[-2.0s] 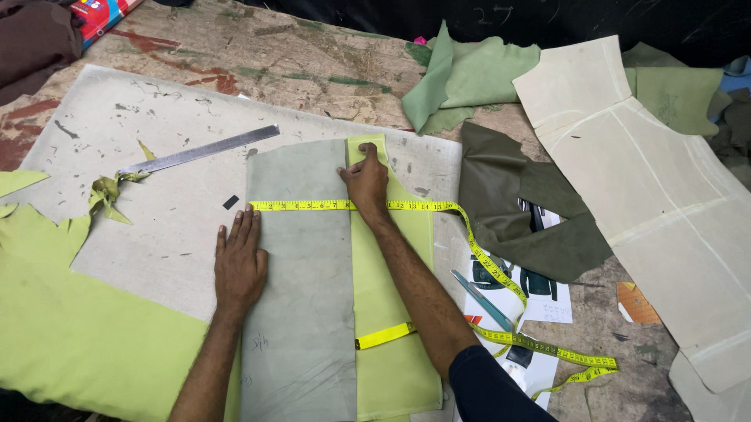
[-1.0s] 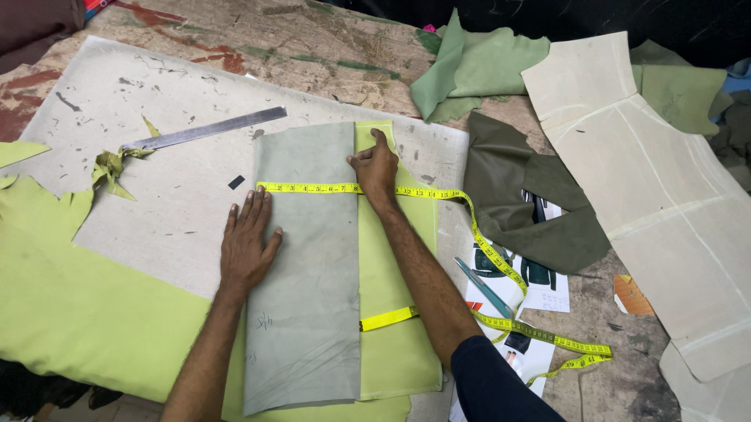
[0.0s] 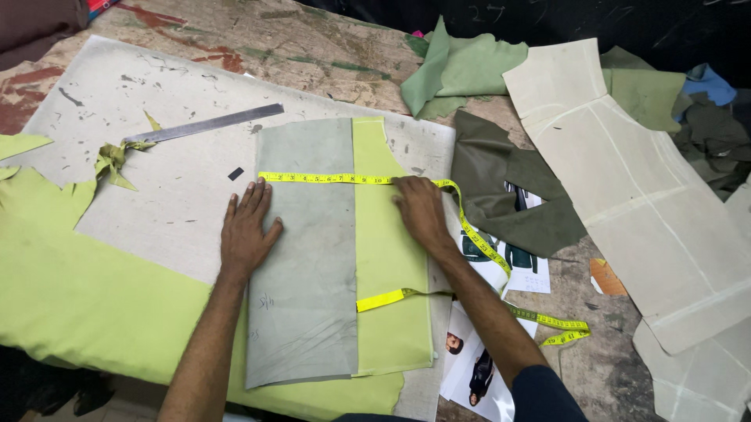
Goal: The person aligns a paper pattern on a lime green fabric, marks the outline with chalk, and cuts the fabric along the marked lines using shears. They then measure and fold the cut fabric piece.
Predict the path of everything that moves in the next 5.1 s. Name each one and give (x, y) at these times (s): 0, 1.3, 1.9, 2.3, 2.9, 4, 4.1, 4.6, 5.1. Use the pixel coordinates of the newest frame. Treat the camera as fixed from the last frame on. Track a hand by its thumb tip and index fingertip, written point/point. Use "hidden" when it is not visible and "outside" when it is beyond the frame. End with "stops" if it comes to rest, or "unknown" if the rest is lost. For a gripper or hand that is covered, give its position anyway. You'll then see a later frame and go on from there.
yellow measuring tape: (462, 218) (483, 240) (482, 240) (482, 240) (479, 240) (479, 241) (480, 240) (492, 248) (466, 236)
left hand: (277, 220)/(266, 185) (274, 219)/(267, 185) (273, 220)/(267, 185) (273, 220)/(267, 186) (270, 220)/(263, 186) (271, 222)/(264, 188) (271, 222)/(264, 187) (282, 232)/(267, 193) (331, 386)/(333, 372)
right hand: (397, 197)/(397, 177) (442, 186)/(444, 179) (445, 185)/(446, 180) (444, 185)/(446, 181) (442, 187)/(443, 183) (440, 187)/(443, 182) (441, 187)/(443, 183) (439, 196)/(450, 177) (366, 380)/(356, 365)

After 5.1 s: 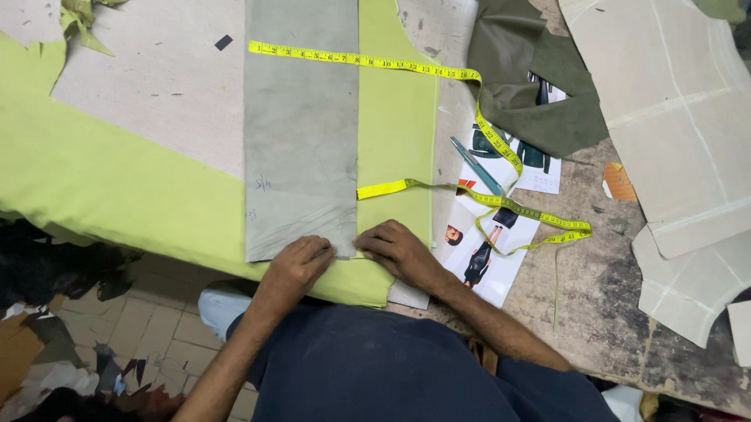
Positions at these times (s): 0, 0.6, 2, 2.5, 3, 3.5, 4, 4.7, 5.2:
left hand: (330, 262)/(332, 249) (332, 252)/(331, 245) (336, 259)/(334, 251) (338, 261)/(340, 253) (340, 254)/(345, 237) (343, 255)/(345, 232) (344, 256)/(345, 232) (342, 263)/(344, 242) (377, 303)/(382, 291)
right hand: (365, 258)/(355, 244) (365, 262)/(360, 234) (373, 256)/(357, 242) (371, 258)/(353, 246) (374, 255)/(353, 249) (374, 260)/(354, 250) (376, 278)/(368, 266) (467, 241)/(465, 215) (433, 218)/(430, 192)

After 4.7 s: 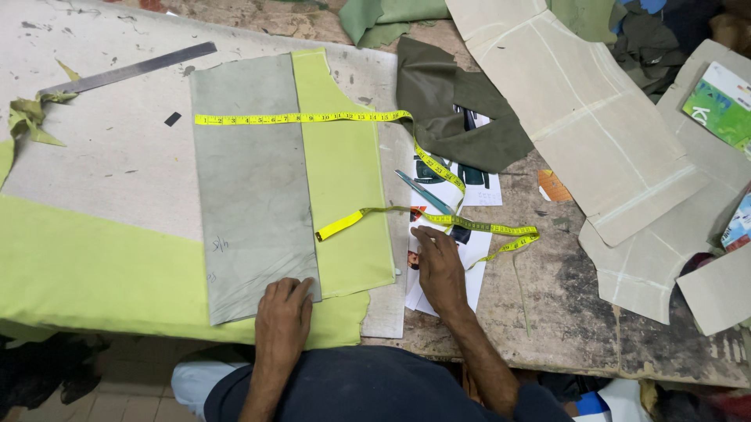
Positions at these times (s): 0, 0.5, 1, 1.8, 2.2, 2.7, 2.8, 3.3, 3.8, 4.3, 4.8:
grey-green folded leather panel: (253, 185) (253, 185) (253, 185) (247, 189) (248, 189) (260, 185) (255, 191) (259, 176) (262, 184) (234, 167) (428, 281)
left hand: (310, 298)/(308, 278) (347, 329)/(349, 316) (352, 335)/(356, 324) (218, 294)/(194, 274) (234, 292)/(212, 274) (285, 308)/(269, 288) (292, 314)/(278, 294) (229, 292)/(197, 276) (253, 286)/(253, 279) (220, 180)/(227, 142) (300, 170)/(303, 167)
right hand: (422, 255)/(415, 232) (387, 240)/(379, 217) (373, 236)/(364, 210) (370, 243)/(366, 221) (354, 243)/(345, 226) (326, 306)/(317, 274) (320, 318)/(311, 279) (311, 318)/(307, 300) (250, 336)/(246, 286) (203, 236)/(189, 211) (644, 373)/(651, 358)

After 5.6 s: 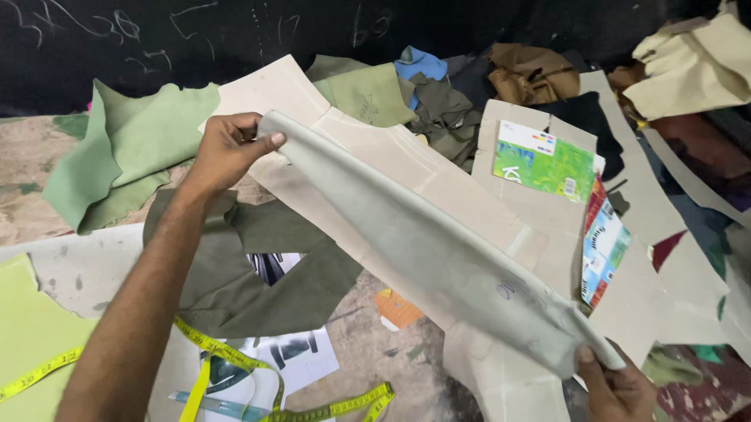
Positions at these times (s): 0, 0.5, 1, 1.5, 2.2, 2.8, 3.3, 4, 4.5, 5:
grey-green folded leather panel: (432, 252) (390, 259) (402, 193) (398, 211) (393, 208) (385, 222) (387, 221) (396, 218) stops
left hand: (286, 140)/(285, 137) (317, 162)/(298, 154) (292, 125)/(299, 120) (291, 151)/(299, 149) (304, 158)/(292, 158) (289, 172)/(280, 165) (288, 177)/(279, 167) (305, 163)/(291, 154) (302, 151)/(290, 146) (315, 156)/(318, 154)
right hand: (579, 349)/(578, 334) (522, 313)/(519, 308) (515, 313)/(504, 288) (514, 313)/(501, 305) (486, 301)/(506, 283) (482, 320)/(479, 311) (484, 318)/(483, 310) (487, 321)/(486, 311) (481, 316)/(482, 307) (481, 317)/(482, 309)

